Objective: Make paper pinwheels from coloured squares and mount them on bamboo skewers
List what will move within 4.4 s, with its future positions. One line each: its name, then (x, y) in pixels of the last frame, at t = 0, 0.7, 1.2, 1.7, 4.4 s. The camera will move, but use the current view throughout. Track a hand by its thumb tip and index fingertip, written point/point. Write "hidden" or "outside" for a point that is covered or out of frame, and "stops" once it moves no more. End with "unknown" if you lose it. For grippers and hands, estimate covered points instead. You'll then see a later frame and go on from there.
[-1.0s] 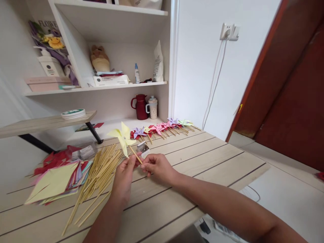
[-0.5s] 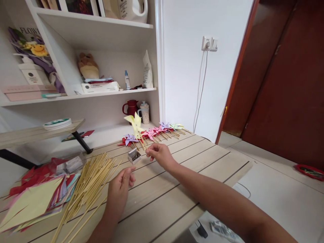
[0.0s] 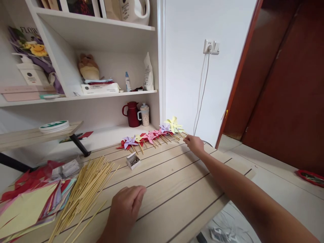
yellow paper pinwheel on a skewer: (174, 127) (158, 131) (158, 131) (150, 131) (138, 139)
left hand: (143, 190)/(145, 195) (150, 200)/(151, 207) unknown
right hand: (185, 140)/(184, 143) (170, 144)/(171, 147) (170, 145)/(171, 148) (162, 144)/(164, 148) (147, 150)/(152, 154)

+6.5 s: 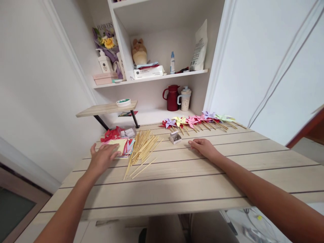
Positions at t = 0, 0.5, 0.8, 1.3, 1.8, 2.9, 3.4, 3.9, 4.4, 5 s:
yellow paper square with diagonal slits: (116, 146) (117, 149) (115, 145) (114, 141) (113, 129) (182, 145) (186, 141) (181, 144) (175, 139) (167, 137)
left hand: (115, 151)/(118, 146) (116, 154)/(119, 145) (117, 149)/(120, 148) (110, 142)/(111, 145) (118, 132)/(118, 132) (177, 150)/(177, 138) (159, 127)/(175, 130) (181, 141)/(180, 137) (175, 137)/(176, 133) (165, 136)/(164, 131)
right hand: (189, 142)/(193, 150) (188, 142)/(193, 150) (188, 143)/(193, 150) (190, 140)/(193, 148) (184, 140)/(184, 148) (189, 140)/(188, 129) (185, 128)/(182, 120) (185, 131)/(185, 130) (181, 138)/(182, 129) (180, 143)/(177, 129)

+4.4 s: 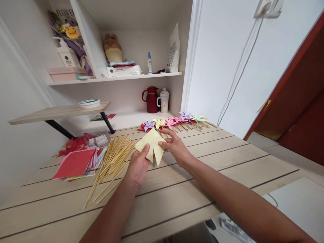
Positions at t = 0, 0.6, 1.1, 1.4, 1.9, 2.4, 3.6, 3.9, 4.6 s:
yellow paper square with diagonal slits: (152, 145) (144, 144) (143, 144) (147, 144) (148, 144) (150, 141) (154, 142) (155, 145) (162, 144)
left hand: (151, 144)/(153, 138) (141, 142)/(141, 137) (138, 142)/(140, 136) (142, 143)/(144, 137) (144, 142)/(146, 137) (156, 146)/(151, 137) (156, 149)/(151, 142) (152, 150)/(147, 138) (154, 147)/(143, 131)
right hand: (157, 143)/(160, 133) (158, 150)/(153, 134) (152, 151)/(151, 151) (151, 151)/(153, 153) (155, 144)/(156, 148) (156, 144)/(158, 149) (156, 146)/(163, 120) (157, 147)/(156, 130) (159, 143)/(160, 141)

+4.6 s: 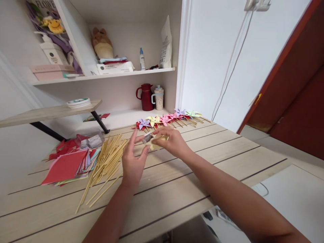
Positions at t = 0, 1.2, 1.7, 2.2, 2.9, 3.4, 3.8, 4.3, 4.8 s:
yellow paper square with diagonal slits: (156, 142) (149, 142) (140, 142) (141, 143) (141, 142) (142, 141) (138, 141) (134, 142) (139, 141)
left hand: (147, 145)/(135, 130) (150, 146)/(149, 147) (139, 142)/(139, 142) (138, 143)/(138, 140) (144, 144)/(142, 144) (147, 144)/(146, 145) (142, 143)/(141, 145) (134, 142)/(133, 141) (139, 143)/(138, 140)
right hand: (153, 142)/(153, 139) (148, 147)/(149, 146) (151, 144)/(148, 128) (150, 151)/(140, 148) (145, 147)/(150, 151) (145, 146)/(153, 151) (147, 147)/(148, 145) (151, 144)/(145, 143) (149, 148)/(145, 149)

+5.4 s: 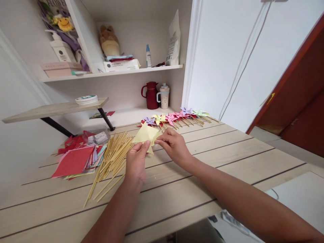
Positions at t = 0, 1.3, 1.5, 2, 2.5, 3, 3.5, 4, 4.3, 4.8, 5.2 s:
yellow paper square with diagonal slits: (147, 136) (148, 138) (146, 137) (157, 142) (155, 144) (156, 144) (159, 137) (160, 138) (158, 139) (154, 141) (144, 138)
left hand: (151, 141)/(150, 142) (152, 142)/(151, 144) (148, 140)/(147, 142) (155, 146)/(157, 150) (152, 144)/(155, 148) (153, 144)/(156, 146) (145, 137)/(133, 127) (158, 142)/(158, 139) (158, 143)/(156, 142) (154, 141)/(151, 142) (142, 138)/(140, 138)
right hand: (156, 140)/(155, 144) (156, 138)/(158, 136) (167, 124)/(166, 119) (158, 146)/(158, 125) (157, 145)/(154, 137) (157, 143)/(157, 145) (158, 141)/(157, 137) (159, 141)/(158, 137) (157, 144)/(156, 139) (157, 138)/(157, 137) (161, 139)/(156, 125)

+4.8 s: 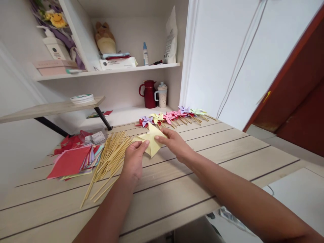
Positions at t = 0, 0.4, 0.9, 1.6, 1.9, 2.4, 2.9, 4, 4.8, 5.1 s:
yellow paper square with diagonal slits: (151, 140) (141, 138) (144, 138) (148, 136) (148, 137) (149, 137) (150, 137) (153, 143) (156, 145) (158, 133)
left hand: (151, 140)/(149, 141) (139, 137)/(137, 137) (142, 138)/(141, 138) (149, 140)/(146, 140) (150, 141)/(147, 142) (151, 141)/(148, 142) (151, 141)/(149, 143) (150, 143)/(153, 146) (152, 142)/(154, 143) (142, 135)/(137, 129)
right hand: (155, 137)/(155, 136) (159, 138)/(154, 124) (151, 146)/(147, 148) (152, 142)/(155, 145) (152, 144)/(155, 146) (151, 144)/(156, 147) (149, 142)/(157, 147) (154, 144)/(153, 140) (157, 142)/(158, 144) (160, 134)/(164, 136)

